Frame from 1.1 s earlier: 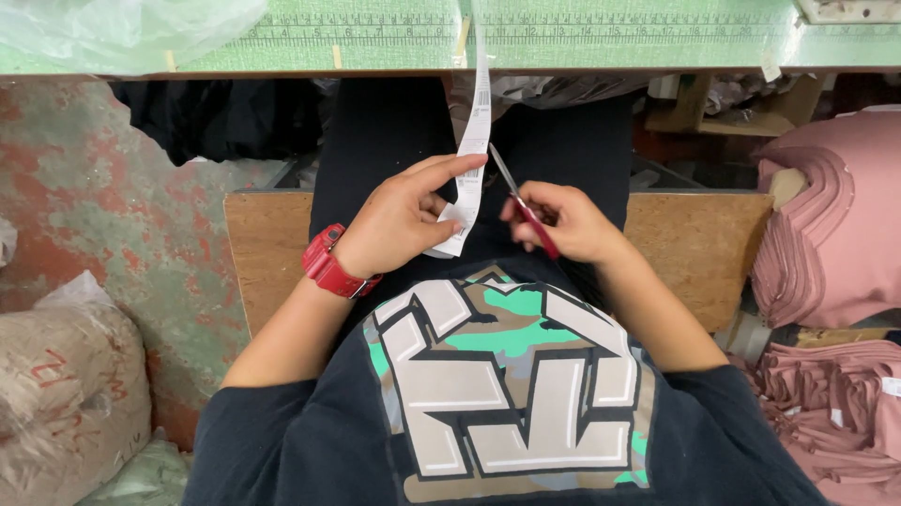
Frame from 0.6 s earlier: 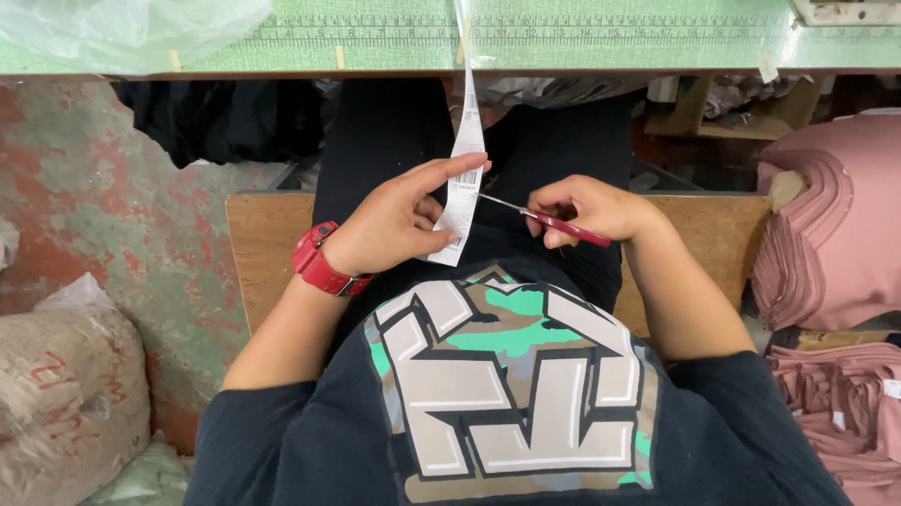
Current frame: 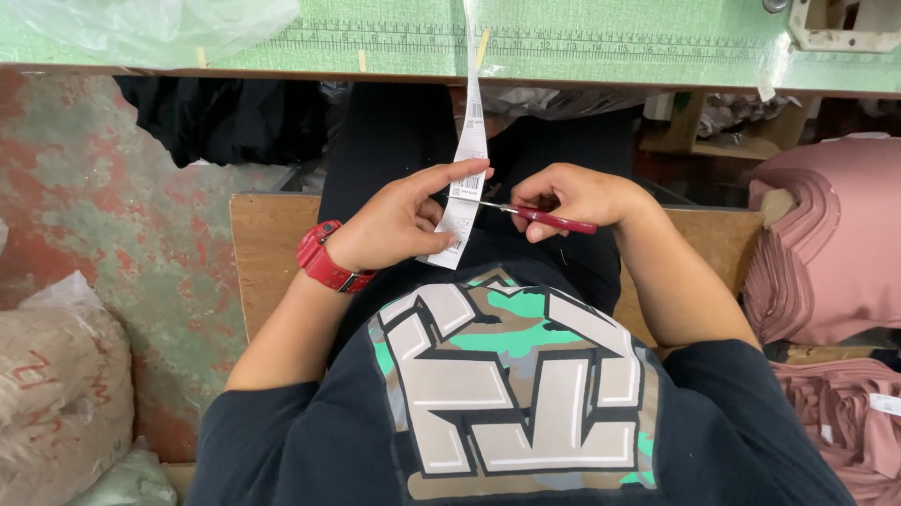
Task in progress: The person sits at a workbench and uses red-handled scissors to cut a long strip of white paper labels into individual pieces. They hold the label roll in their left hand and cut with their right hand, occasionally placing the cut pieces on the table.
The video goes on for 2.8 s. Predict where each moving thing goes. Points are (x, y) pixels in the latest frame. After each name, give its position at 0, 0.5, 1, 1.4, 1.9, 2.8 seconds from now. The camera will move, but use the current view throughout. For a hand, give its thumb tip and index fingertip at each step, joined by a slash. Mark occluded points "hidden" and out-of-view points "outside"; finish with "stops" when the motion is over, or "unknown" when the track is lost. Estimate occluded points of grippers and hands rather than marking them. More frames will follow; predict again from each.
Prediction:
red-handled scissors: (522, 212) (520, 211) (519, 211) (517, 212) (516, 211) (547, 112)
long white label strip: (472, 129) (471, 129) (470, 130) (470, 129) (471, 122) (488, 95)
small stack of cut white labels: (442, 252) (442, 252) (442, 252) (443, 252) (450, 238) (445, 221)
right hand: (526, 243)/(521, 228) (522, 243)/(518, 228) (518, 239)/(514, 224) (516, 241)/(513, 227) (517, 240)/(518, 227) (493, 141)/(516, 129)

